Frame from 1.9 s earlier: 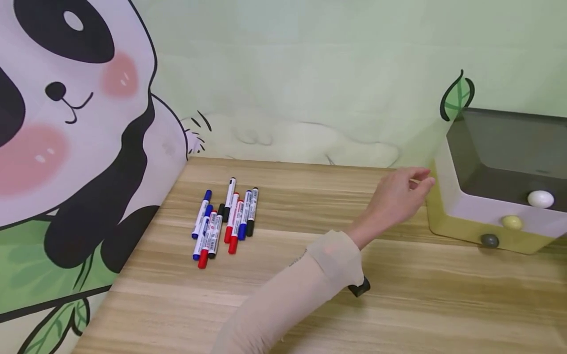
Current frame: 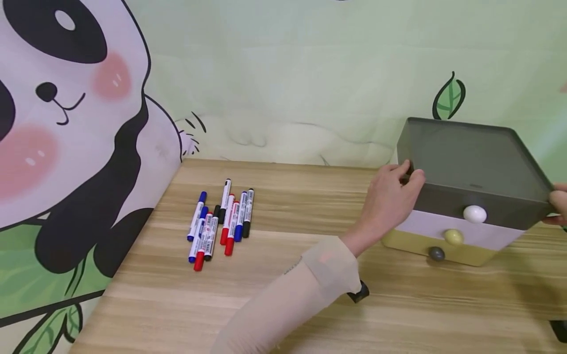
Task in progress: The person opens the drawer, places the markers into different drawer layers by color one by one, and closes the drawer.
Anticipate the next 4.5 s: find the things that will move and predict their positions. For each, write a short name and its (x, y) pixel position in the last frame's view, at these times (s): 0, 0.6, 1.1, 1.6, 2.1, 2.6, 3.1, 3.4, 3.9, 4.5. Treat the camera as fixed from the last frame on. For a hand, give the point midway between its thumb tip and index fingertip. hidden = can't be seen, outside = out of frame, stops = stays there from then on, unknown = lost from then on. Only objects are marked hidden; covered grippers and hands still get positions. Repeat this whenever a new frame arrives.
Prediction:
three-tier plastic drawer unit: (466, 190) (442, 190) (421, 189) (400, 187) (374, 182) (352, 179) (334, 176) stops
dark gray drawer with white knob: (471, 191) (446, 191) (425, 190) (402, 188) (374, 183) (353, 179) (334, 175) (329, 174) stops
left hand: (402, 165) (379, 167) (358, 169) (337, 169) (312, 164) (293, 161) (277, 158) (272, 156) (272, 157) (287, 173)
right hand: (524, 189) (500, 187) (473, 184) (445, 182) (419, 175) (398, 170) (380, 167) (374, 166) (372, 163) (372, 158)

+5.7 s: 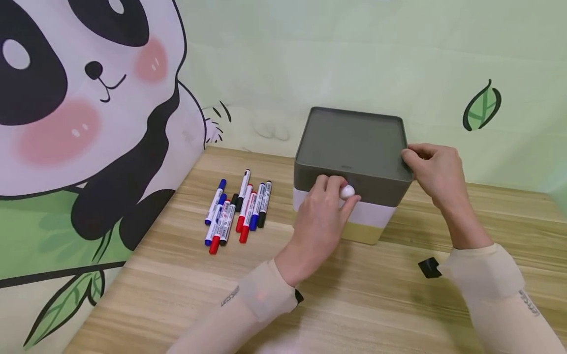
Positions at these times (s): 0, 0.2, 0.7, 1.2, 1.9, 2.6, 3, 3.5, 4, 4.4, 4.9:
dark gray drawer with white knob: (352, 172) (352, 172) (351, 175) (350, 183) (349, 205) (347, 223) (347, 231) stops
left hand: (344, 192) (342, 191) (341, 194) (340, 206) (335, 236) (337, 267) (336, 281) (337, 284) (315, 260) (279, 227) (238, 204)

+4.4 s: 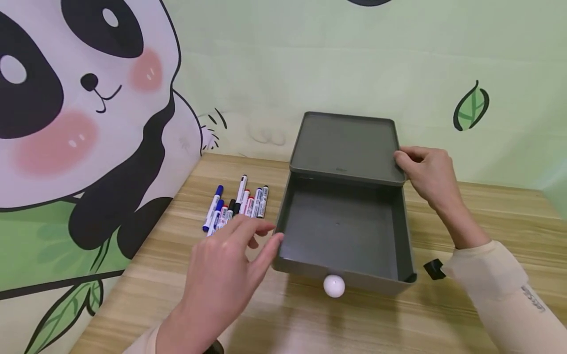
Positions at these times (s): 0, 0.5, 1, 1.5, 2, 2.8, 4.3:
blue-capped white marker: (213, 207) (213, 207) (213, 207) (213, 207) (213, 207) (213, 207) (203, 196)
left hand: (275, 231) (235, 209) (216, 201) (209, 201) (211, 205) (211, 206) (203, 202)

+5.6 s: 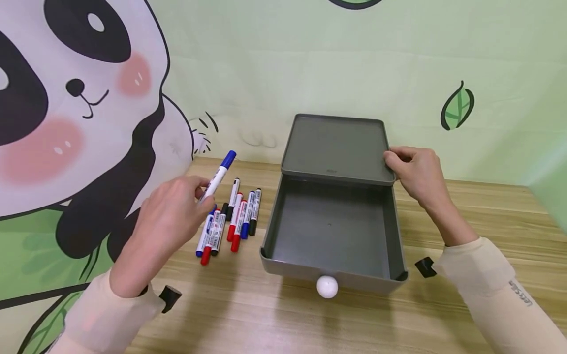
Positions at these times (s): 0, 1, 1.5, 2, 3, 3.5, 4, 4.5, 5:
blue-capped white marker: (214, 184) (262, 181) (295, 187) (309, 203) (306, 230) stops
left hand: (214, 194) (255, 197) (284, 202) (293, 217) (295, 208) (265, 193) (239, 197) (222, 197) (209, 200)

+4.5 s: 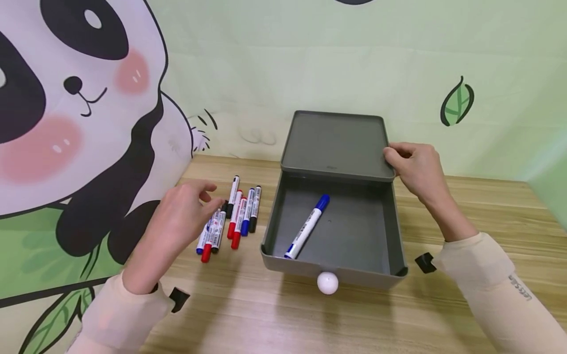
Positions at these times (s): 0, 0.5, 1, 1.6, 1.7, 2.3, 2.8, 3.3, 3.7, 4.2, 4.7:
blue-capped white marker: (205, 233) (205, 233) (205, 233) (205, 233) (207, 227) (204, 226) (200, 224) (201, 224) (192, 225) (188, 217) (194, 209)
left hand: (222, 194) (209, 198) (206, 209) (207, 217) (207, 219) (205, 222) (203, 228) (202, 227) (194, 227) (193, 216) (198, 210)

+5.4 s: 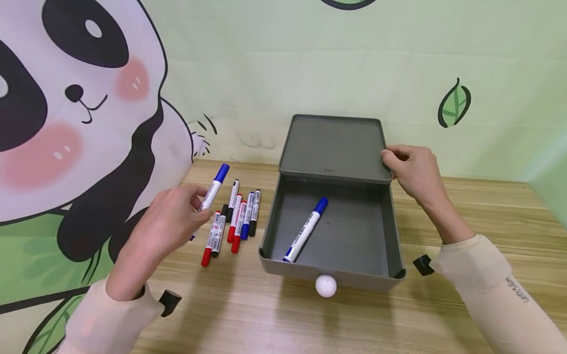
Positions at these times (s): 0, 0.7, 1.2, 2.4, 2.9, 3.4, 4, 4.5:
blue-capped white marker: (208, 201) (238, 193) (274, 191) (328, 213) (320, 231) stops
left hand: (215, 204) (243, 197) (273, 204) (319, 225) (315, 217) (285, 199) (254, 193) (245, 199)

